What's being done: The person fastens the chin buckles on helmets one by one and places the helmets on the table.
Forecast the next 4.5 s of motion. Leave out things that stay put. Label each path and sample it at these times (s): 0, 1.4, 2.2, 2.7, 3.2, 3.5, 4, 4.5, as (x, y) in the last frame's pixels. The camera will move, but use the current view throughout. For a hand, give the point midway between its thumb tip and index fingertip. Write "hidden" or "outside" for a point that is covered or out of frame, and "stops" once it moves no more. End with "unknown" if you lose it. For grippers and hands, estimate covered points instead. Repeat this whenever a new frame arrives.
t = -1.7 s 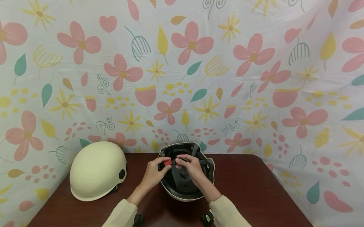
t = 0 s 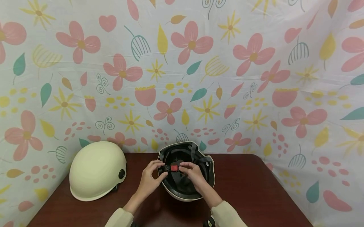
cream helmet with black chin strap: (186, 172) (185, 171) (181, 171) (173, 170) (173, 168) (176, 168) (178, 167) (179, 166)
left hand: (173, 168) (170, 172) (166, 172) (159, 169) (161, 167) (163, 168) (165, 165) (167, 164)
right hand: (185, 166) (216, 155) (211, 163) (205, 167) (204, 167) (207, 168) (209, 168) (204, 179)

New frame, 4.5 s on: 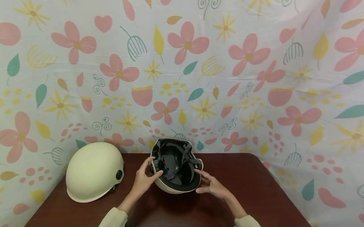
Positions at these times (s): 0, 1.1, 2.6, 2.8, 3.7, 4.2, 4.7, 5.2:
cream helmet with black chin strap: (176, 166) (176, 165) (172, 162) (171, 162) (167, 163) (166, 167) stops
right hand: (201, 179) (197, 182) (185, 182) (181, 177) (181, 174) (180, 160) (174, 143) (171, 147)

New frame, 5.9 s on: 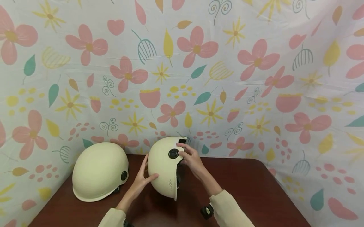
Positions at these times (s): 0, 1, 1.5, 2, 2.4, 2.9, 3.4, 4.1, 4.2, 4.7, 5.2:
cream helmet with black chin strap: (167, 167) (170, 166) (171, 167) (171, 167) (172, 168) (173, 167) (177, 168) (180, 170) (181, 170) (183, 172) (184, 176)
left hand: (158, 164) (156, 166) (157, 166) (158, 167) (158, 167) (159, 166) (161, 167) (164, 167) (164, 167) (167, 170) (169, 171)
right hand: (183, 147) (196, 150) (198, 151) (199, 153) (200, 153) (197, 149) (199, 151) (204, 155) (204, 155) (207, 158) (207, 161)

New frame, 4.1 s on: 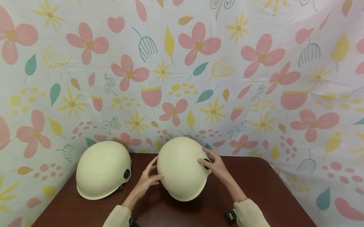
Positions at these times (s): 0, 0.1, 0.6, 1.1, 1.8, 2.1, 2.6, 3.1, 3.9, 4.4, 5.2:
cream helmet with black chin strap: (183, 168) (183, 168) (185, 171) (187, 175) (189, 179) (189, 179) (191, 179) (201, 179) (209, 179) stops
left hand: (166, 165) (166, 165) (169, 168) (171, 170) (176, 174) (177, 175) (178, 175) (190, 176) (198, 176) (189, 170) (157, 165)
right hand: (207, 154) (207, 154) (210, 157) (210, 160) (213, 165) (213, 166) (214, 165) (222, 164) (229, 163) (223, 154) (191, 157)

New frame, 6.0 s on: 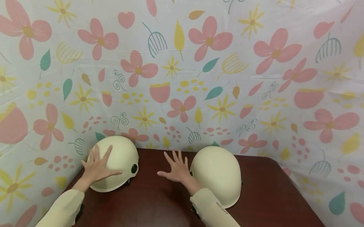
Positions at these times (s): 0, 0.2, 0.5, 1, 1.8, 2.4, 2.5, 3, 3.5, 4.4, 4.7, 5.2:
cream helmet with black chin strap: (113, 163) (113, 163) (113, 163) (120, 165) (133, 168) (142, 171) (142, 172) (143, 172) (143, 172) (144, 171) stops
left hand: (122, 158) (115, 156) (111, 154) (119, 156) unknown
right hand: (168, 162) (163, 162) (159, 161) (153, 161) (156, 160) (157, 155) (157, 155) (158, 156) (158, 156) (162, 157) (163, 157) (168, 156)

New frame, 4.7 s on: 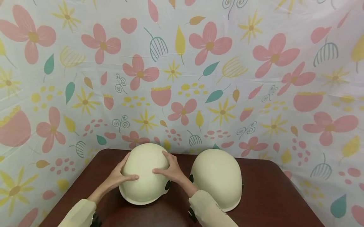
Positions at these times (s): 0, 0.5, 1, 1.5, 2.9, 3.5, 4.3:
cream helmet with black chin strap: (145, 173) (145, 171) (145, 169) (145, 169) (150, 167) stops
left hand: (139, 163) (142, 160) (139, 158) (139, 157) (142, 155) stops
right hand: (164, 160) (169, 158) (171, 159) (171, 159) (173, 155) (177, 155) (177, 157)

